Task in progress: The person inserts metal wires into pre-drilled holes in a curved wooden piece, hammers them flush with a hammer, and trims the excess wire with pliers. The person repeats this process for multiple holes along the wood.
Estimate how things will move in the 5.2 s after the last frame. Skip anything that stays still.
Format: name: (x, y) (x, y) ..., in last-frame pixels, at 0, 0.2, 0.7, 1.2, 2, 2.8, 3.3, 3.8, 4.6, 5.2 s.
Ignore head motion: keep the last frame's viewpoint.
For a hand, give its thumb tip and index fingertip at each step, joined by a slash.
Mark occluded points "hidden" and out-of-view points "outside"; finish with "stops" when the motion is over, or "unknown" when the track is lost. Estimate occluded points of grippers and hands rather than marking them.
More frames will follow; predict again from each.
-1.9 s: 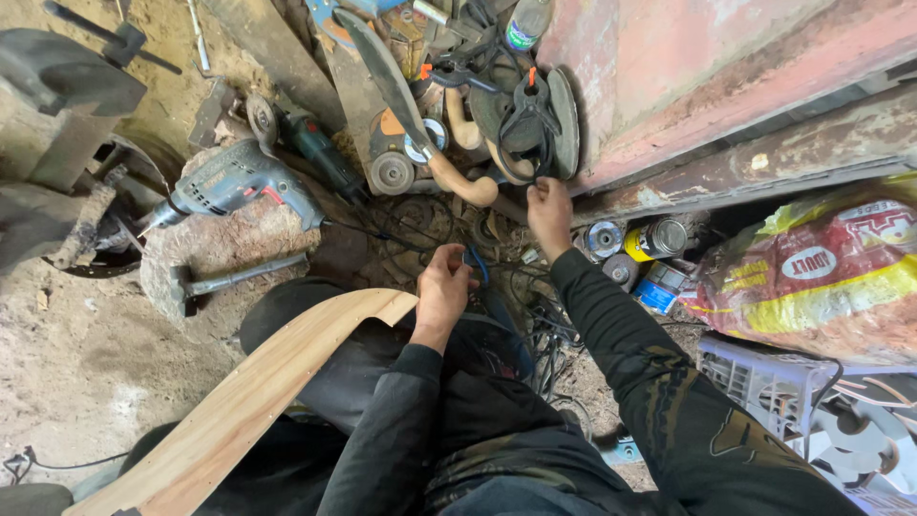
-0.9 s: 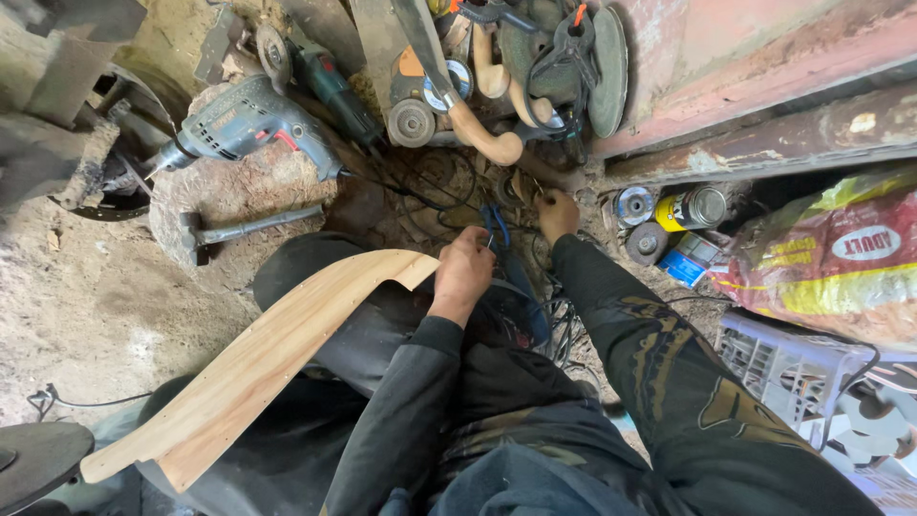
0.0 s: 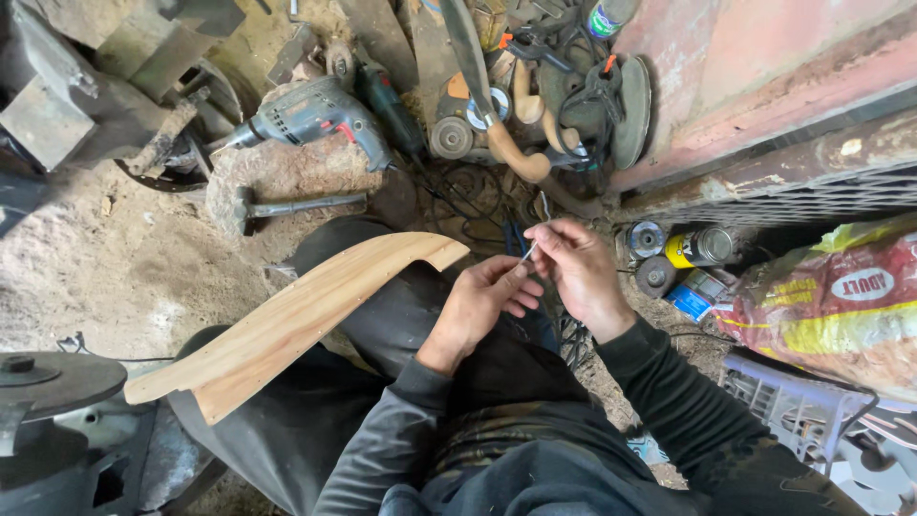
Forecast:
thin metal wire: (539, 238) (525, 260) (398, 273) (339, 271) (279, 269) (261, 254) (265, 260) (266, 260) (235, 251) (236, 237)
small metal hammer: (287, 206) (287, 206) (287, 206) (287, 206) (287, 206) (246, 223) (219, 230) (246, 241) (250, 214) (226, 217)
left hand: (519, 267)/(532, 271) (493, 272)/(508, 270) (358, 247)/(374, 235) (306, 155)/(318, 153) (300, 274)/(293, 274) (268, 248)/(286, 264) (271, 273)/(273, 281) (269, 279)/(274, 277) (238, 265)/(242, 266) (240, 244)/(247, 248)
right hand: (544, 232)/(532, 234) (533, 260)/(521, 256) (529, 228)/(528, 215) (518, 260)/(514, 253) (524, 246)/(529, 242) (287, 220)/(275, 194) (249, 226)/(267, 213) (266, 235)/(281, 221) (267, 215)/(290, 207) (252, 217)/(274, 204)

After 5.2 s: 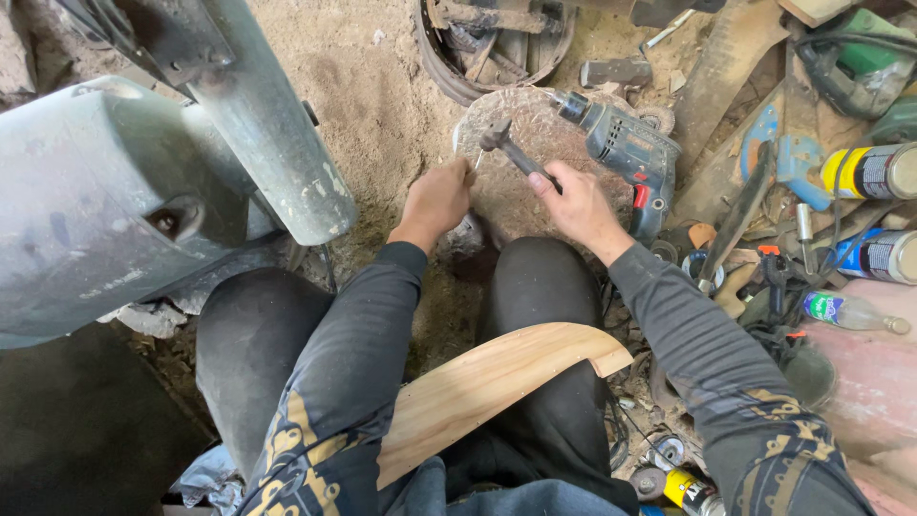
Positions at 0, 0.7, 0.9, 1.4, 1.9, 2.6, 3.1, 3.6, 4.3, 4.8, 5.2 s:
thin metal wire: (477, 162) (522, 180) (519, 180) (463, 174) (467, 180) (466, 178) (465, 179) (461, 177) (462, 182) (462, 181) (518, 229)
small metal hammer: (521, 159) (556, 131) (537, 129) (528, 151) (511, 165) (512, 168) (505, 169) (502, 170) (501, 172) (508, 175) (540, 165)
left hand: (477, 172)/(470, 177) (528, 181)/(523, 183) (510, 180)/(522, 197) (455, 189)/(454, 190) (462, 189)/(458, 190) (460, 185)/(458, 187) (454, 184)/(445, 194) (452, 186)/(439, 196) (451, 179)/(442, 197) (456, 175)/(455, 197) (475, 157)/(475, 178)
right hand: (529, 176)/(544, 181) (534, 156)/(547, 167) (525, 160)/(529, 159) (524, 177)/(548, 181) (508, 188)/(529, 188) (512, 189)/(528, 182) (509, 191)/(525, 185) (506, 188)/(524, 183) (502, 191)/(522, 187) (510, 197)/(527, 188) (537, 182)/(549, 162)

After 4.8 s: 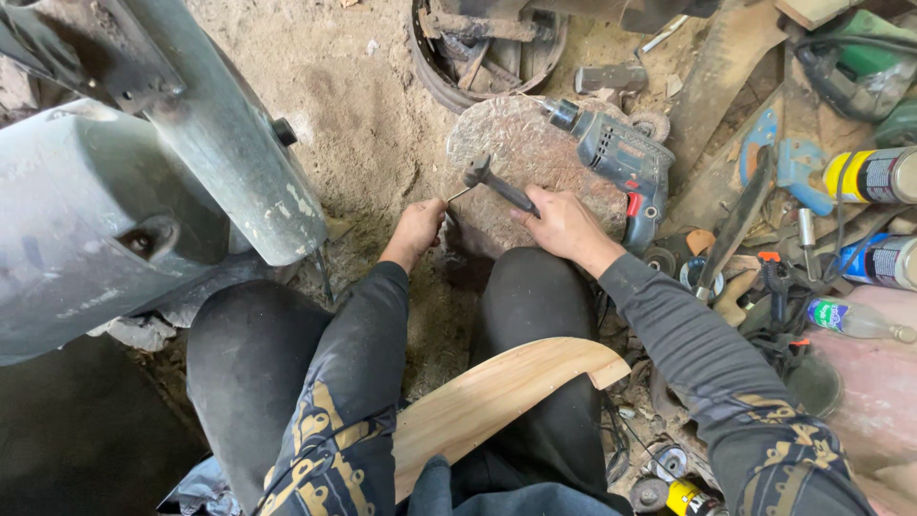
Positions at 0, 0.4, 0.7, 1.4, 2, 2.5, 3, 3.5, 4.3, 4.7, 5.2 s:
curved wooden piece: (473, 400) (473, 400) (473, 400) (438, 370) (583, 432) (543, 440) (542, 471) (551, 469) (580, 479) (595, 471) (607, 469)
thin metal wire: (458, 195) (514, 244) (565, 289) (726, 431) outside outside outside (761, 515) (713, 504) outside outside
small metal hammer: (504, 189) (536, 179) (549, 217) stops
left hand: (452, 189)/(451, 211) (470, 171)/(470, 193) (608, 240)/(609, 223) (565, 391)/(593, 318) (739, 448)/(762, 414) (683, 432)/(709, 398) (701, 455)/(720, 431) (698, 485)/(714, 466) outside/(710, 512) outside/(722, 509) outside/(717, 504)
right hand: (506, 211)/(523, 202) (532, 197)/(546, 176) (620, 203)/(585, 199) (744, 463)/(713, 445) outside outside outside outside outside outside outside

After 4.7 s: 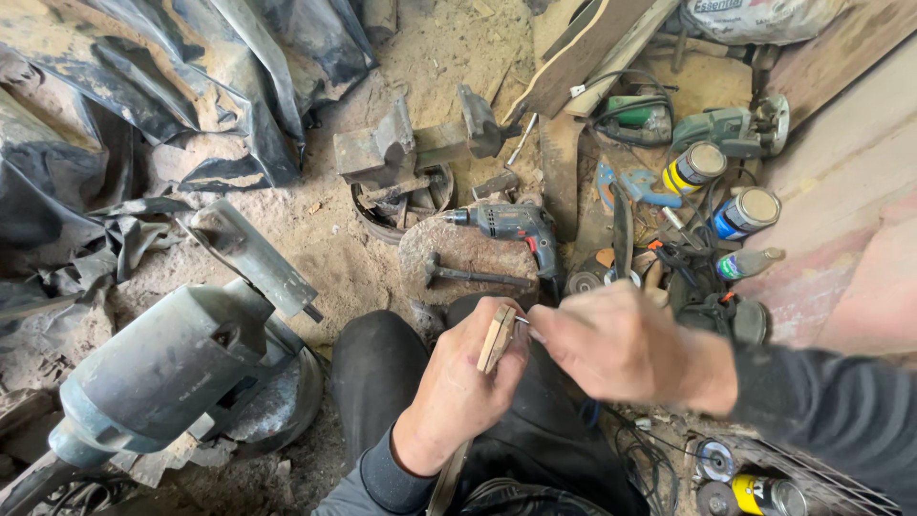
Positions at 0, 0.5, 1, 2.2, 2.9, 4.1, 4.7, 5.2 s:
curved wooden piece: (489, 355) (498, 354) (536, 327) (511, 248) (541, 273) (500, 255) (518, 263) (529, 288)
thin metal wire: (524, 321) (525, 321) hidden hidden hidden (553, 236) (557, 231) (555, 265)
left hand: (518, 343)/(519, 316) (518, 346)/(518, 317) (561, 321)/(559, 279) (535, 226)/(541, 189) (563, 276)/(548, 229) (531, 240)/(522, 226) (544, 252)/(539, 233) (548, 280)/(537, 238)
right hand: (541, 334)/(532, 315) (551, 340)/(539, 317) (599, 310)/(586, 288) (556, 236)/(543, 249) (571, 259)/(591, 252) (624, 349)/(611, 353) (561, 240)/(564, 226) (569, 277)/(569, 258)

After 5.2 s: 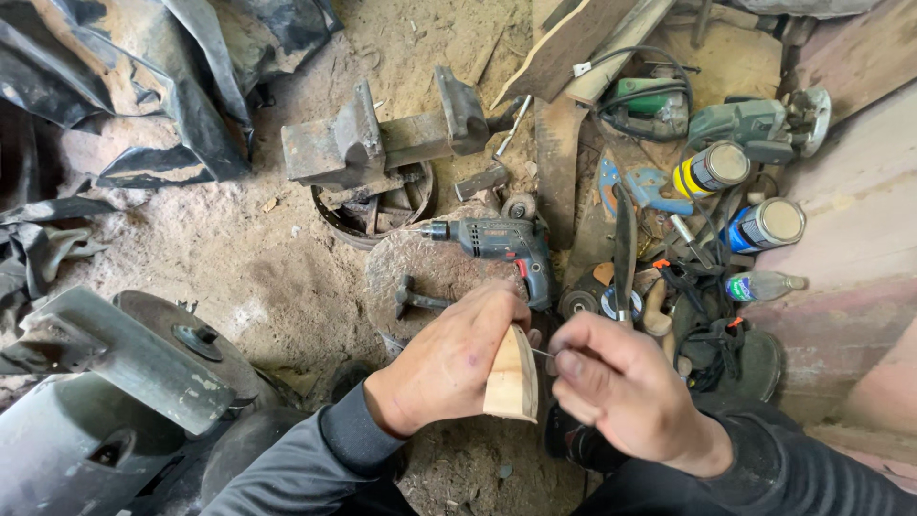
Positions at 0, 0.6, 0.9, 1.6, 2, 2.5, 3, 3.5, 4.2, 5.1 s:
curved wooden piece: (509, 378) (527, 378) (532, 384) (548, 398) (553, 400) (555, 403) (553, 403) (550, 400) (554, 383) (552, 385)
left hand: (534, 375)/(522, 323) (540, 383)/(520, 326) (551, 393)/(526, 329) (532, 383)/(526, 349) (544, 393)/(534, 350) (552, 399)/(536, 358) (551, 399)/(535, 358) (541, 383)/(530, 348) (564, 388)/(533, 342) (553, 388)/(532, 342)
right hand: (562, 371)/(564, 345) (567, 372)/(566, 347) (569, 364)/(566, 343) (588, 396)/(584, 350) (586, 395)/(589, 358) (589, 387)/(585, 357) (596, 370)/(579, 361) (601, 360)/(583, 367) (584, 372)/(577, 338) (587, 384)/(584, 348)

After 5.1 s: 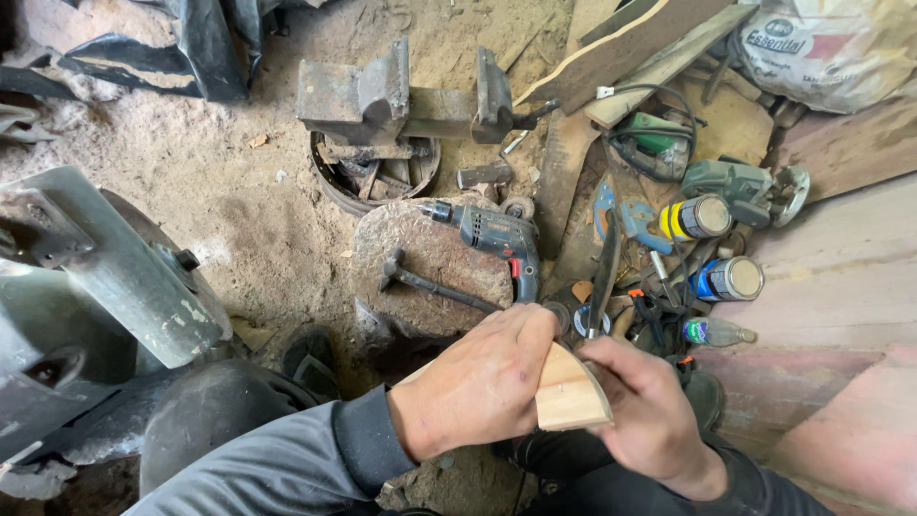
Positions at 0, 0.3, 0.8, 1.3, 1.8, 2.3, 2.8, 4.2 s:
curved wooden piece: (562, 390) (565, 393) (566, 393) (572, 359) (520, 368) (473, 294) (475, 285) (310, 133)
thin metal wire: hidden hidden hidden hidden (537, 375) (500, 374) hidden (457, 184)
left hand: (560, 393)/(551, 344) (571, 398)/(551, 351) (567, 401)/(548, 352) (557, 400)/(574, 282) (499, 273)/(508, 295) (500, 254)/(461, 229) (500, 260)/(462, 236) (344, 158)/(379, 143)
right hand: (583, 394)/(585, 359) (583, 386)/(591, 354) (576, 396)/(587, 357) (597, 343)/(586, 336) (548, 383)/(548, 363) (503, 382)/(503, 365) (500, 377)/(498, 362) (587, 280)/(592, 284)

